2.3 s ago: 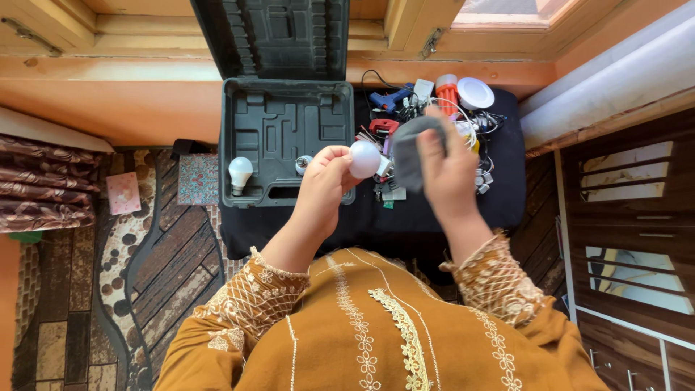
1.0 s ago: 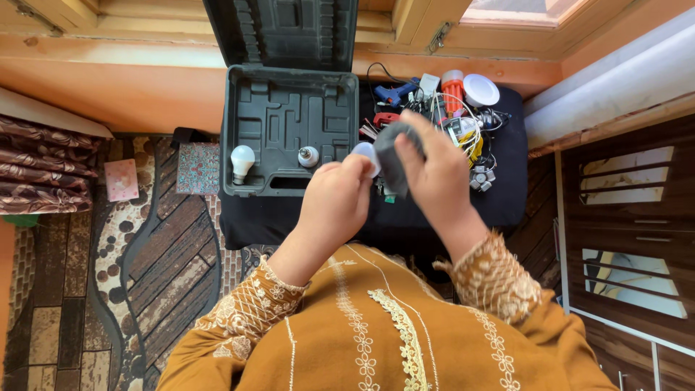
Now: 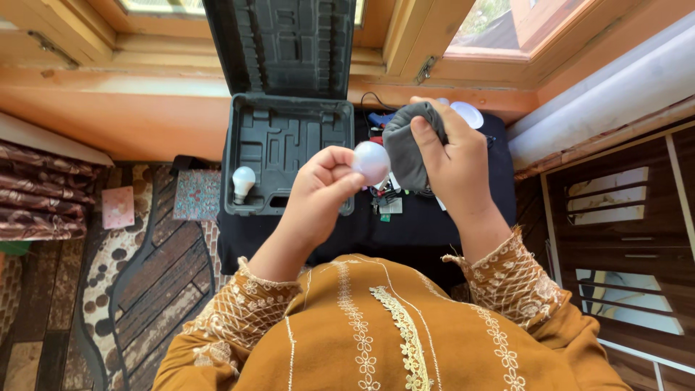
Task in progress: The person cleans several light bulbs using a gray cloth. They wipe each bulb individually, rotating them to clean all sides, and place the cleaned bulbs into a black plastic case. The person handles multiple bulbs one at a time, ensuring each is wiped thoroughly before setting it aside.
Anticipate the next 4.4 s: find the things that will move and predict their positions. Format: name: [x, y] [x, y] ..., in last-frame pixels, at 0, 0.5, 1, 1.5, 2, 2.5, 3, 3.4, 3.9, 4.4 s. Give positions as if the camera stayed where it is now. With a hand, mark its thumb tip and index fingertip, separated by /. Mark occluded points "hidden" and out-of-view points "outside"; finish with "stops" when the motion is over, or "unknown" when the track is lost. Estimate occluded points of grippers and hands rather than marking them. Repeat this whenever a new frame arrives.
white plastic bulb dome: [370, 163] [352, 145] [349, 146] [366, 145] [365, 147] [370, 152] [350, 154] [359, 171] [354, 145] [355, 143]
gray cloth: [408, 147] [375, 142] [375, 121] [401, 149] [387, 158] [396, 145] [392, 149] [389, 151] [385, 154] [378, 154]
left hand: [361, 174]/[360, 159] [352, 160]/[351, 148] [343, 164]/[343, 153] [363, 162]/[359, 151] [367, 160]/[365, 152] [372, 175]/[373, 167] [353, 173]/[361, 167] [360, 189]/[367, 187] [359, 169]/[368, 151] [364, 158]/[371, 150]
right hand: [414, 118]/[416, 100] [381, 122]/[392, 95] [385, 100]/[396, 78] [405, 130]/[413, 108] [386, 166]/[378, 155] [398, 146]/[396, 122] [372, 177]/[361, 163] [378, 158]/[370, 137] [390, 144]/[389, 127] [384, 150]/[385, 132]

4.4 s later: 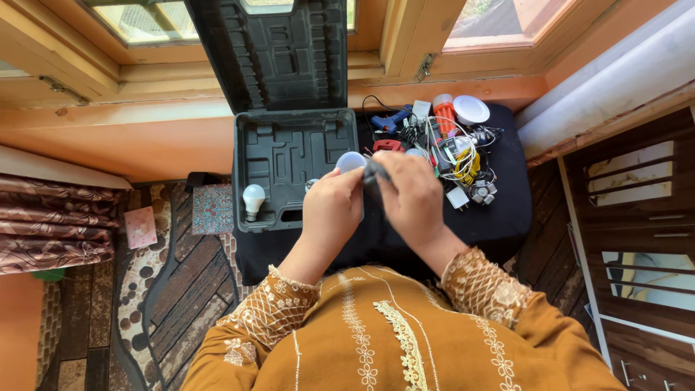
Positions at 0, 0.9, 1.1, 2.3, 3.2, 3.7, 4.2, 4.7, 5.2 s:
white plastic bulb dome: [351, 165] [367, 184] [385, 190] [381, 186] [363, 197] [342, 178] [338, 161] [350, 173] [357, 170]
gray cloth: [374, 176] [387, 165] [398, 163] [409, 179] [387, 180] [366, 183] [351, 181] [360, 156] [379, 150]
left hand: [361, 179]/[367, 170] [375, 204]/[380, 194] [385, 213]/[389, 201] [370, 185]/[377, 182] [354, 201]/[358, 196] [338, 183]/[342, 176] [341, 182]/[346, 171] [336, 179]/[345, 171] [343, 179]/[351, 169]
right hand: [379, 171]/[377, 154] [392, 157]/[392, 138] [408, 149]/[408, 133] [415, 165]/[417, 148] [390, 167]/[387, 150] [371, 168]/[370, 152] [361, 170]/[360, 154] [370, 144]/[370, 126] [389, 135]/[389, 116]

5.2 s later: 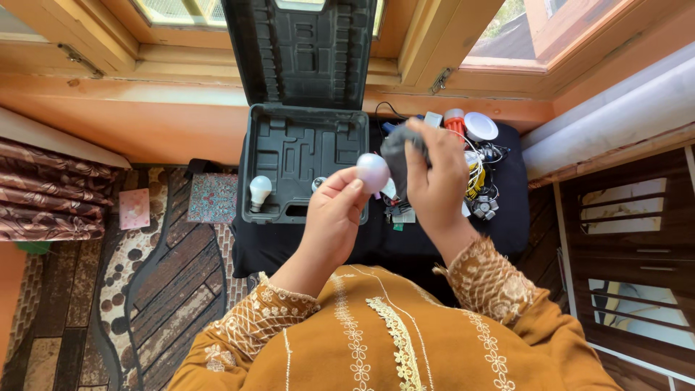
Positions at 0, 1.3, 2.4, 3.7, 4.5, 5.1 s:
white plastic bulb dome: [371, 173] [379, 186] [351, 160] [356, 185] [346, 182] [349, 197]
gray cloth: [399, 154] [396, 152] [370, 183] [374, 161] [363, 179] [369, 196]
left hand: [356, 180]/[366, 171] [385, 208]/[388, 202] [334, 160]/[345, 151] [338, 171]/[349, 172] [334, 154]/[351, 163] [352, 166]/[361, 192]
right hand: [410, 141]/[413, 123] [404, 139]/[408, 122] [373, 175]/[375, 159] [382, 149]/[385, 135] [364, 183]/[377, 153] [380, 205]/[366, 214]

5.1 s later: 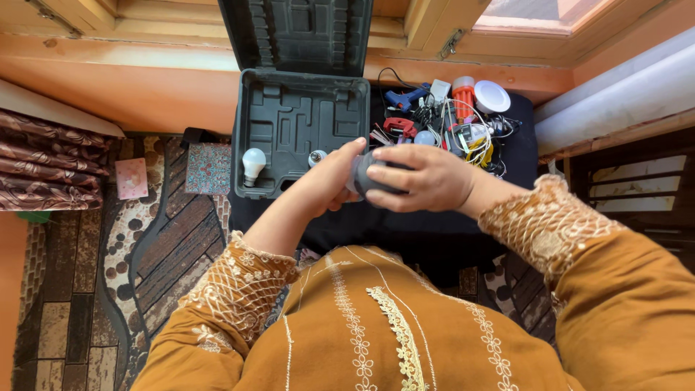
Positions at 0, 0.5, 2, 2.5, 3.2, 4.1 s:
gray cloth: [376, 177] [385, 164] [392, 168] [359, 169] [364, 175] [383, 172]
left hand: [358, 142]/[366, 170] [362, 127]/[356, 140] [369, 147]/[364, 139] [340, 145]/[361, 150] [343, 134]/[353, 154] [306, 102]/[352, 113]
right hand: [388, 187]/[372, 197] [374, 171]/[388, 142] [398, 148]/[384, 144] [338, 229]/[331, 192] [340, 198]/[341, 168] [357, 202]/[364, 161]

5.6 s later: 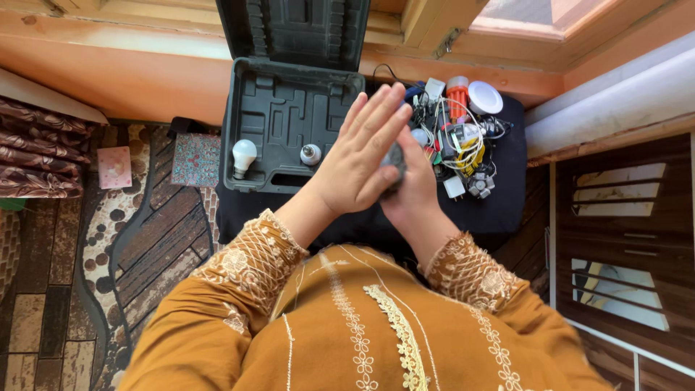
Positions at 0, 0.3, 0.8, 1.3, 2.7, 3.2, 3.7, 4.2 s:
white plastic bulb dome: hidden [380, 154] [367, 149] [368, 159] [286, 174] [277, 186] [275, 177] [316, 176]
gray cloth: [393, 166] [405, 158] [434, 158] [446, 192] [373, 173] [318, 156] [329, 151] [329, 151]
white bulb base with metal cap: [311, 154] [311, 154] [311, 154] [311, 154] [311, 154] [311, 154] [306, 142] [347, 158]
left hand: [400, 165]/[408, 103] [392, 171]/[380, 132] [350, 147]/[367, 124] [361, 139]/[367, 147] [277, 166]/[282, 166] [270, 177]/[275, 179] [275, 187]/[272, 182] [329, 198]/[314, 134]
right hand: [407, 126]/[387, 115] [423, 131]/[398, 123] [435, 168]/[448, 131] [421, 225]/[445, 178] [393, 157]/[400, 149] [315, 190]/[324, 151] [311, 145]/[311, 137] [365, 170]/[365, 153]

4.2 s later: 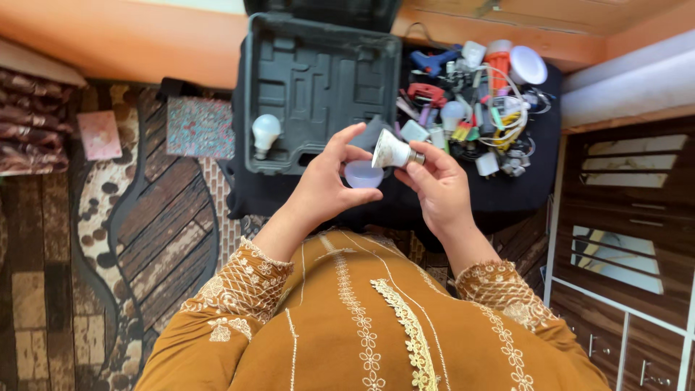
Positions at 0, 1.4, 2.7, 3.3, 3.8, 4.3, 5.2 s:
white plastic bulb dome: [363, 174] [431, 170] [413, 145] [347, 160] [313, 161] [340, 142] [415, 174]
gray cloth: [371, 134] [371, 134] [371, 134] [371, 134] [349, 138] [373, 151] [443, 149]
white bulb base with metal cap: [393, 151] [461, 178] [446, 148] [373, 153] [310, 138] [336, 118] [403, 149]
left hand: [377, 198]/[360, 127] [432, 183]/[433, 147] [417, 153]/[411, 119] [371, 175]/[363, 152] [301, 143]/[316, 149] [322, 122]/[350, 120] [396, 149]/[410, 141]
right hand: [413, 165]/[412, 144] [472, 193]/[472, 168] [463, 160]/[457, 138] [397, 146]/[388, 134] [348, 170]/[343, 125] [381, 160]/[377, 137] [445, 151]/[457, 135]

